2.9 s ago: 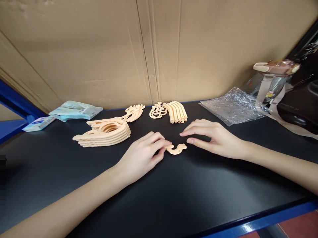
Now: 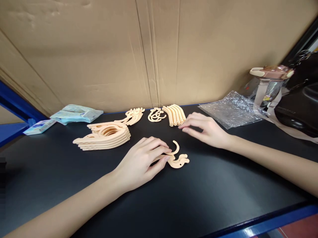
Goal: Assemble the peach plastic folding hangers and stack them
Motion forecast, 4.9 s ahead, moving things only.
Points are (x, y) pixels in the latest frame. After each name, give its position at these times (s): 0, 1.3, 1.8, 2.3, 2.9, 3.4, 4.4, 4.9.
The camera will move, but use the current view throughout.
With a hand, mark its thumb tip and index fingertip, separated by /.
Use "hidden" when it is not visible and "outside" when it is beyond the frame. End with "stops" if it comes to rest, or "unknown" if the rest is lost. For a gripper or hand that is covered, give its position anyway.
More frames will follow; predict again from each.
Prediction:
peach plastic hanger hook: (176, 150) (177, 151) (178, 151) (179, 153) (182, 165) (171, 169) stops
peach curved grooved hanger arm: (179, 112) (183, 111) (184, 112) (191, 116) (202, 121) (193, 142) (171, 142) (166, 141)
peach curved grooved hanger arm: (182, 111) (186, 110) (187, 111) (192, 114) (203, 119) (192, 139) (171, 139) (167, 137)
peach notched hanger end piece: (173, 159) (174, 159) (174, 159) (174, 162) (174, 178) (172, 176) stops
peach notched hanger end piece: (171, 163) (172, 163) (172, 163) (172, 166) (171, 183) (169, 180) stops
left hand: (168, 157)/(172, 156) (167, 156)/(172, 155) (167, 156)/(172, 155) (168, 158)/(173, 158) (173, 169)/(178, 169) (165, 151)/(171, 149) (163, 142)/(164, 140) (159, 140)/(158, 139)
right hand: (184, 131)/(179, 132) (188, 119)/(186, 121) (189, 121)/(187, 118) (196, 119)/(200, 118) (204, 122)/(209, 123) (197, 144)/(193, 140) (177, 143)/(178, 141) (179, 141)/(177, 139)

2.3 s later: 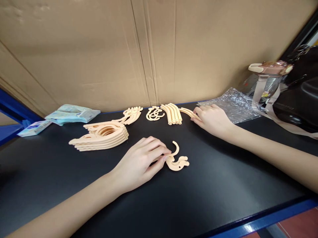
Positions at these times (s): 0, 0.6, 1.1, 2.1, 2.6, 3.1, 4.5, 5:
peach plastic hanger hook: (177, 151) (181, 164) (169, 168) (169, 168) (169, 168) (169, 168) (169, 166) (170, 132)
peach curved grooved hanger arm: (189, 114) (200, 119) (191, 140) (169, 141) (164, 139) stops
peach curved grooved hanger arm: (190, 112) (201, 116) (191, 137) (169, 138) (165, 136) stops
peach notched hanger end piece: (172, 160) (173, 177) (170, 175) stops
peach notched hanger end piece: (170, 165) (169, 182) (167, 179) stops
left hand: (166, 156)/(171, 156) (171, 168)/(176, 167) (163, 149)/(169, 147) (160, 140)/(162, 139) (157, 139)/(156, 138) (154, 140)/(158, 136) (158, 151)/(159, 154) (154, 138)/(154, 140)
right hand: (194, 117)/(198, 116) (203, 119)/(208, 120) (195, 142)/(192, 138) (176, 142)/(176, 139) (178, 140)/(175, 138) (179, 137)/(176, 135) (181, 142)/(175, 143) (184, 139)/(177, 134)

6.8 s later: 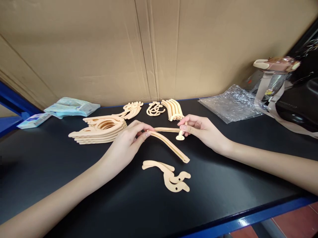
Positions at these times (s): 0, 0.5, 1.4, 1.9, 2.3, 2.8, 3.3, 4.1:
peach plastic hanger hook: (185, 124) (180, 126) stops
peach curved grooved hanger arm: (170, 144) (165, 161) (161, 175) (153, 159) (153, 150) (154, 150) (164, 150) (167, 151)
left hand: (151, 131)/(155, 133) (155, 130)/(155, 134) (154, 142)/(163, 138) (162, 156)/(153, 162) (166, 151)/(160, 156) (166, 149)/(164, 154) (166, 152)/(170, 155) (167, 153)/(174, 151)
right hand: (179, 127)/(179, 128) (176, 136)/(174, 134) (175, 139)/(174, 138) (175, 139)/(174, 139) (175, 139)/(174, 137) (176, 135)/(173, 131) (176, 139)/(173, 134) (178, 140)/(175, 135)

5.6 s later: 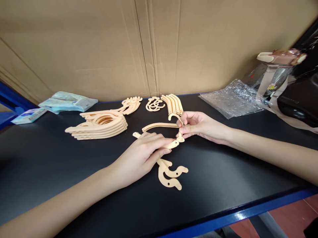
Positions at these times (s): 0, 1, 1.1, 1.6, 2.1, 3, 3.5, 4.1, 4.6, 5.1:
peach plastic hanger hook: (181, 122) (181, 124) (181, 124) (183, 125) (182, 127) (152, 114) (145, 113) (154, 123) (160, 128) (160, 125)
peach curved grooved hanger arm: (168, 145) (167, 144) (167, 144) (168, 144) (168, 147) (134, 155) (129, 154) (132, 157) (134, 161) (134, 160)
peach curved grooved hanger arm: (161, 124) (161, 124) (161, 124) (161, 124) (161, 124) (172, 129) (175, 126) (175, 135) (175, 141) (175, 140)
left hand: (168, 148)/(177, 146) (166, 147)/(172, 140) (166, 147)/(172, 139) (161, 146)/(172, 137) (161, 149)/(173, 141) (160, 138)/(158, 125) (149, 123)/(154, 128) (156, 132)/(160, 137) (160, 135)/(164, 140) (160, 134)/(165, 139)
right hand: (179, 132)/(186, 127) (176, 136)/(185, 129) (176, 137)/(185, 129) (177, 136)/(188, 130) (176, 140)/(190, 134) (176, 132)/(174, 127) (182, 130)/(181, 129) (175, 140)/(179, 139) (175, 145)/(177, 142) (175, 145)/(177, 141)

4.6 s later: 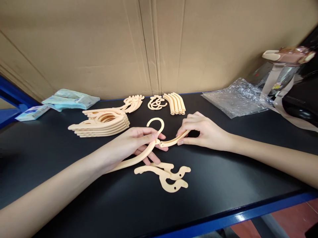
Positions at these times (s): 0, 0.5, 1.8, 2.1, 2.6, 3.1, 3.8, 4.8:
peach plastic hanger hook: (162, 126) (163, 124) (166, 125) (162, 122) (163, 122) (166, 124) (165, 121) (166, 120)
peach curved grooved hanger arm: (136, 159) (136, 158) (145, 157) (142, 157) (138, 157) (140, 158) (145, 153) (148, 151)
left hand: (162, 133)/(166, 138) (162, 132)/(167, 138) (167, 137)/(165, 143) (168, 133)/(164, 139) (163, 133)/(166, 135) (164, 136)/(168, 140) (166, 134)/(167, 139) (166, 134)/(168, 136)

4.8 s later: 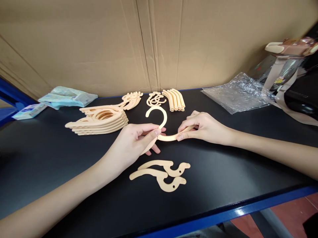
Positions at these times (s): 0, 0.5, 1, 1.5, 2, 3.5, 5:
peach plastic hanger hook: (165, 117) (170, 117) (164, 116) (168, 115) (170, 115) (169, 114) (194, 111)
peach curved grooved hanger arm: (147, 148) (150, 142) (150, 139) (151, 141) (164, 134) (152, 144) (167, 145)
peach curved grooved hanger arm: (179, 136) (182, 131) (185, 126) (187, 128) (180, 128) (176, 125) (212, 129)
peach notched hanger end piece: (167, 164) (167, 164) (167, 164) (167, 164) (167, 166) (131, 134) (136, 145)
left hand: (165, 130)/(167, 133) (162, 139)/(162, 135) (162, 139)/(164, 135) (159, 141)/(162, 134) (167, 158)/(168, 152) (145, 133)/(127, 139) (154, 147)/(135, 150)
right hand: (176, 139)/(178, 138) (174, 139)/(187, 131) (177, 130)/(184, 130) (176, 132)/(187, 130) (177, 127)/(183, 127) (178, 133)/(167, 128) (181, 148)/(187, 142)

